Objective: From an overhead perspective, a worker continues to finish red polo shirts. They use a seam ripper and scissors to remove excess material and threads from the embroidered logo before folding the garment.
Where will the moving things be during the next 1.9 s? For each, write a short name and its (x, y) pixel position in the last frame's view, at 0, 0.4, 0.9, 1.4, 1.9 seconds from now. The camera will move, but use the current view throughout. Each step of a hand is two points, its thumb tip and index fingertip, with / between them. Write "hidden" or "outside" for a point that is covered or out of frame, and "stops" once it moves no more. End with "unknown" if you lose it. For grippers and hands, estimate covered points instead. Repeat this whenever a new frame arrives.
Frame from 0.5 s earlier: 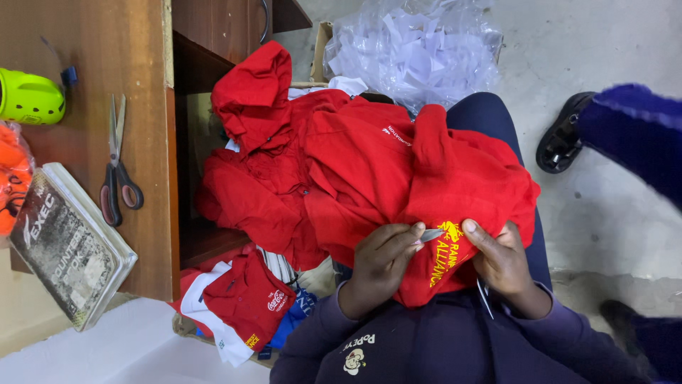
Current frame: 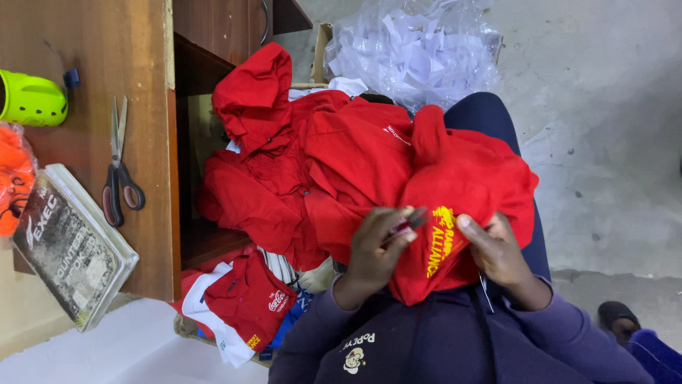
small metal thread snips: (407, 224) (410, 224) (414, 223) (418, 223) (421, 226)
left hand: (412, 231)/(410, 211) (401, 251)/(412, 242) (398, 220)/(402, 195) (412, 235)/(415, 213) (414, 235)/(422, 215)
right hand: (461, 218)/(448, 206) (434, 219)/(432, 211) (431, 228)/(429, 206) (433, 236)/(434, 212) (437, 238)/(436, 214)

